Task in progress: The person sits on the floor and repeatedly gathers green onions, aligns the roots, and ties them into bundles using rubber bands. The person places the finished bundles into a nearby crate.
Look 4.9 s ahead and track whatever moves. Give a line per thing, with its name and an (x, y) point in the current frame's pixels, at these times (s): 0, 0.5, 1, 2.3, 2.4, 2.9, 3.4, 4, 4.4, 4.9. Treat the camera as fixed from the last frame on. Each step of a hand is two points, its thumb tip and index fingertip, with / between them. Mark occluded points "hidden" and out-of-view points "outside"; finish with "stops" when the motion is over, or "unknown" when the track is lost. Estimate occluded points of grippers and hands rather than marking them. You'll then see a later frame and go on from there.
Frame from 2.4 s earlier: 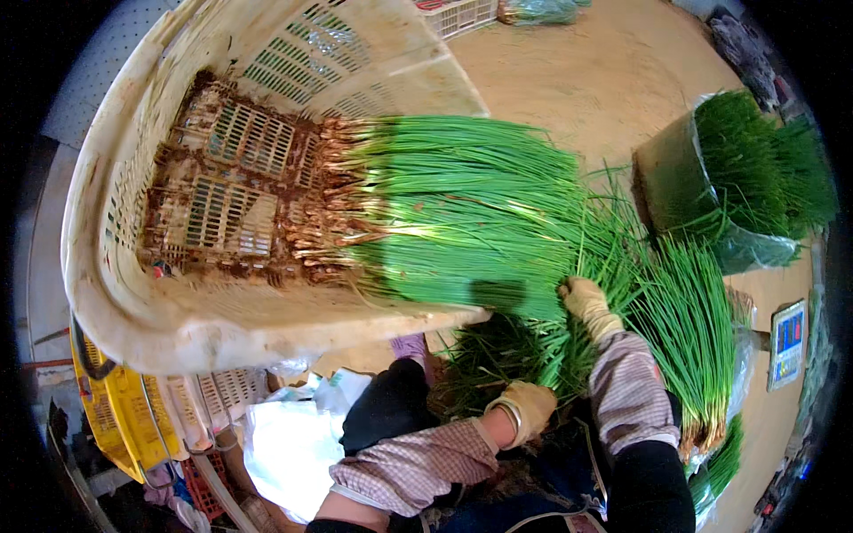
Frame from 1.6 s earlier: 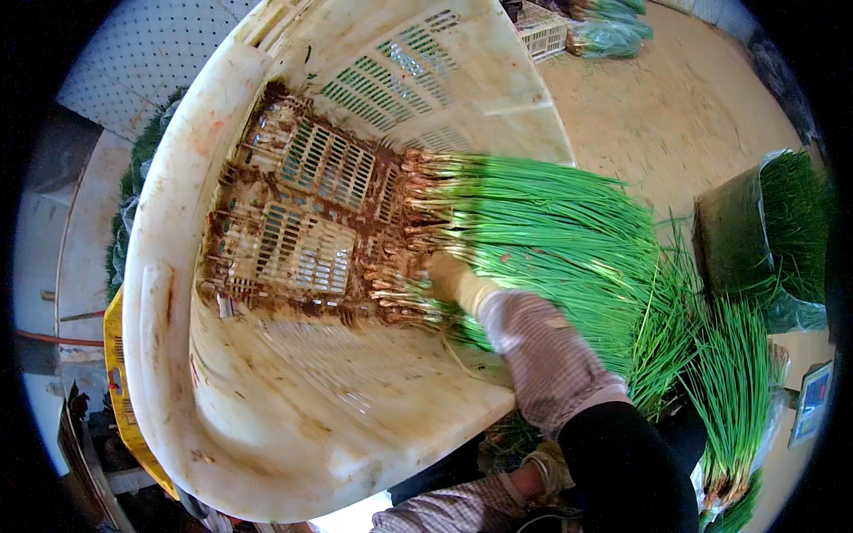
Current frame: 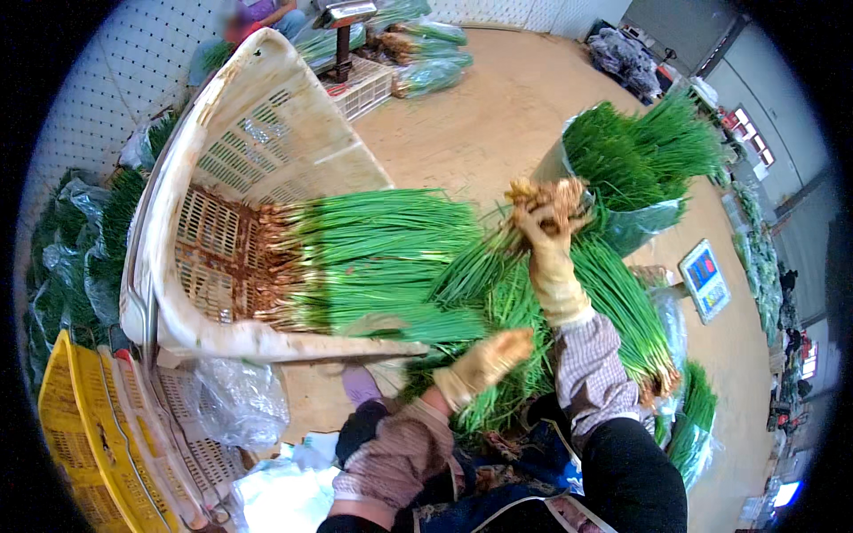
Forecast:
bunch of green onions: (504, 244) (506, 375) (500, 366) (481, 372) (484, 371) (478, 375) (475, 373) (475, 374) (472, 373) (465, 374)
left hand: (523, 346)/(531, 340) (497, 395)/(524, 401) (491, 422)/(500, 405) (477, 422)/(475, 411) (480, 419)/(477, 408) (484, 420)/(494, 415) (487, 424)/(483, 411) (477, 418)/(474, 409) (479, 412)/(472, 401) (479, 417)/(471, 410)
right hand: (514, 220)/(522, 202) (502, 456)/(500, 420) (521, 460)/(521, 417) (482, 418)/(481, 414) (493, 417)/(490, 417) (560, 366)/(555, 363) (483, 394)/(502, 358) (482, 406)/(495, 398) (480, 414)/(479, 406) (484, 376)/(487, 377)

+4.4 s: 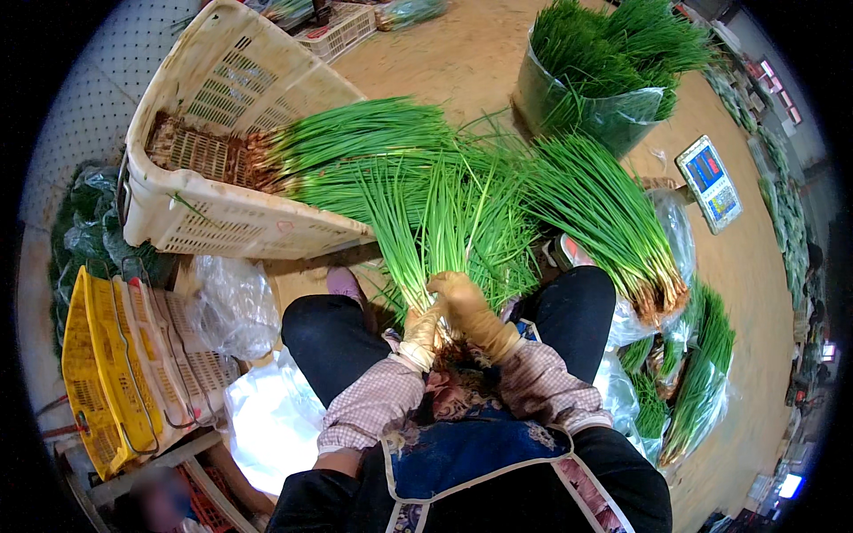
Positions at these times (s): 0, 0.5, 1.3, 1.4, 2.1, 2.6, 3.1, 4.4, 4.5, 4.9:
right hand: (434, 296)/(432, 287) (438, 255)/(447, 261) (432, 255)/(434, 260) (448, 232)/(451, 235) (437, 275)/(449, 267) (444, 275)/(452, 275) (436, 268)/(432, 265) (441, 292)/(432, 275) (435, 301)/(422, 280) (436, 279)/(434, 277)

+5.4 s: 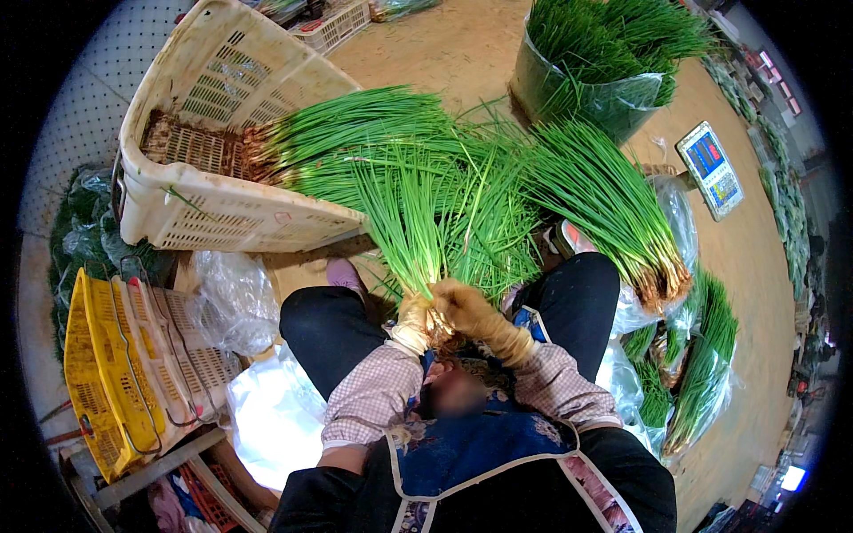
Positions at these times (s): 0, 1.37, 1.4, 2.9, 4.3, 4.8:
left hand: (423, 284)/(435, 286) (430, 281)/(434, 283) (429, 281)/(434, 282) (448, 292)/(450, 288) (453, 298)/(448, 290) (446, 286)/(440, 272)
right hand: (436, 300)/(435, 295) (449, 287)/(448, 273) (454, 282)/(452, 269) (456, 288)/(456, 291) (474, 226)/(472, 227) (416, 279)/(425, 272)

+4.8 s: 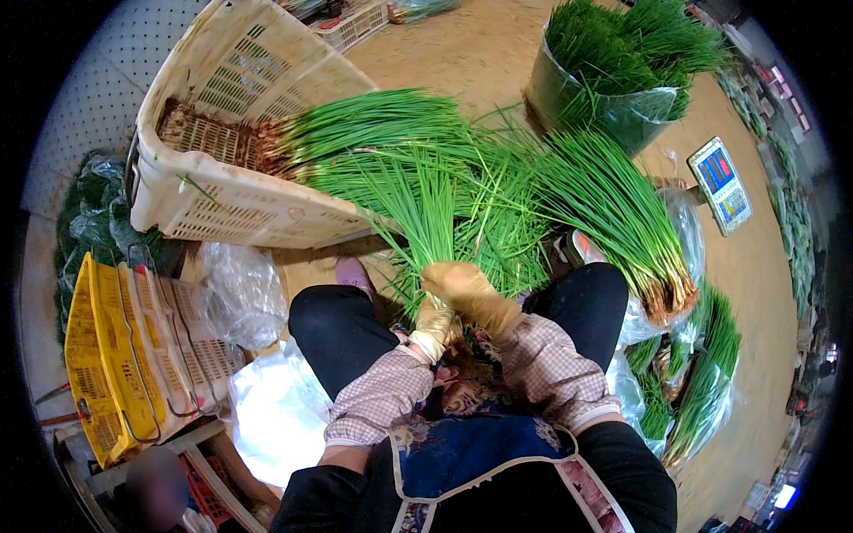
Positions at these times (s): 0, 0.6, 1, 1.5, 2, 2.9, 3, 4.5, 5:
bunch of green onions: (429, 245) (427, 241) (441, 231) (459, 226) (472, 225) (473, 227) (474, 227) (441, 244) (450, 246)
left hand: (455, 290)/(449, 276) (459, 287)/(452, 269) (468, 296)/(465, 295) (475, 304)/(469, 294) (481, 311)/(473, 299) (479, 313)/(471, 299) (479, 313)/(472, 297) (446, 287)/(459, 290) (459, 295)/(460, 285)
right hand: (426, 282)/(434, 275) (451, 254)/(451, 259) (492, 211)/(495, 221) (430, 146)/(436, 115) (445, 141)/(459, 85) (454, 136)/(458, 131) (453, 134)/(457, 138) (455, 301)/(464, 292) (468, 284)/(472, 270)

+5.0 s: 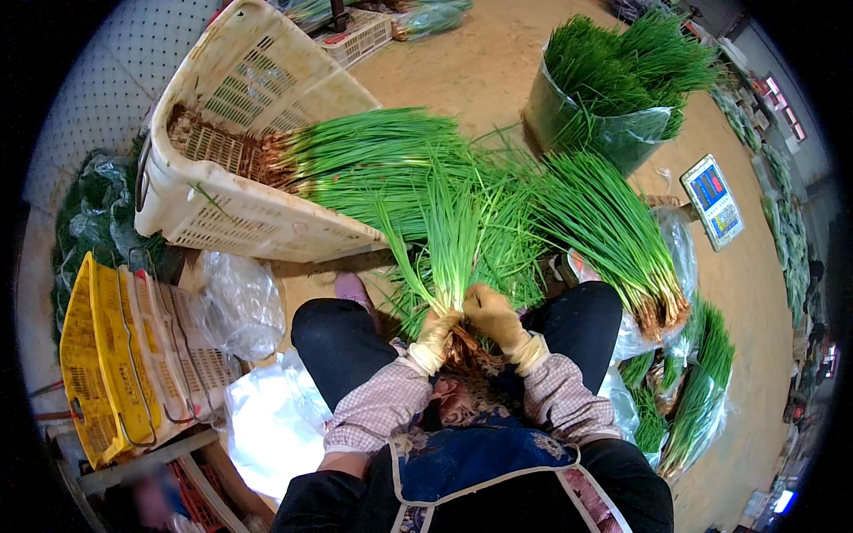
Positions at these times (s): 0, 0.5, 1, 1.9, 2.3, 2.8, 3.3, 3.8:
left hand: (457, 312)/(458, 302) (444, 301)/(457, 293) (464, 318)/(455, 301) (448, 307)/(462, 303) (454, 308)/(462, 303) (458, 313)/(458, 304) stops
right hand: (466, 301)/(471, 288) (424, 290)/(436, 279) (429, 288)/(438, 281) (514, 208)/(511, 211) (477, 269)/(483, 274) (465, 276)/(467, 280) (478, 271)/(470, 276) (464, 260)/(468, 267)

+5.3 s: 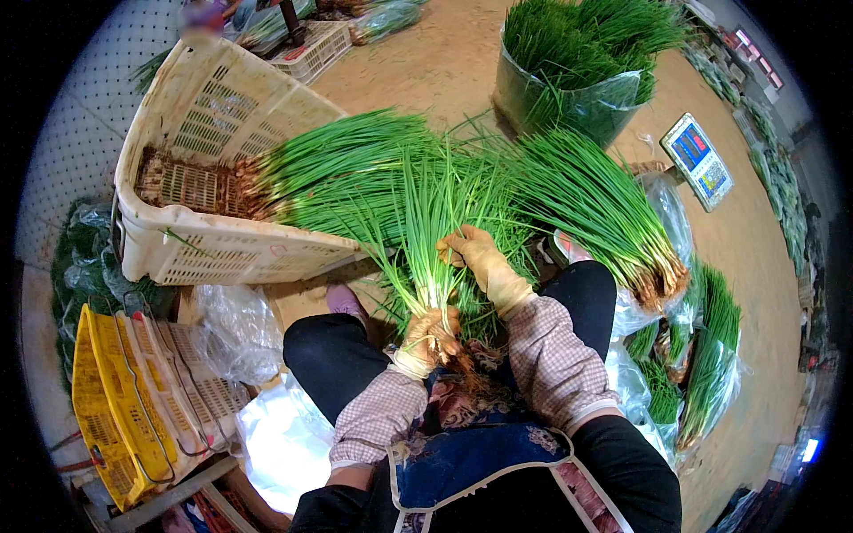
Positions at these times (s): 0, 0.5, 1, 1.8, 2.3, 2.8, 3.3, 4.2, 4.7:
bunch of green onions: (429, 264) (435, 254) (441, 245) (447, 251) (442, 254) (407, 255) (403, 249) (423, 264) (422, 264)
left hand: (436, 314)/(452, 311) (433, 322)/(451, 324) (430, 343)/(445, 338) (433, 352)/(452, 322) (431, 351)/(453, 320) (411, 339)/(435, 305) (399, 332)/(427, 302) (431, 314)/(445, 322) (413, 306)/(433, 296)
right hand: (448, 238)/(445, 239) (494, 197)/(501, 192) (504, 138)/(496, 114) (520, 165)/(512, 145) (517, 151)/(519, 147) (548, 111)/(545, 115) (478, 196)/(471, 166) (434, 303)/(448, 296) (427, 312)/(436, 287)

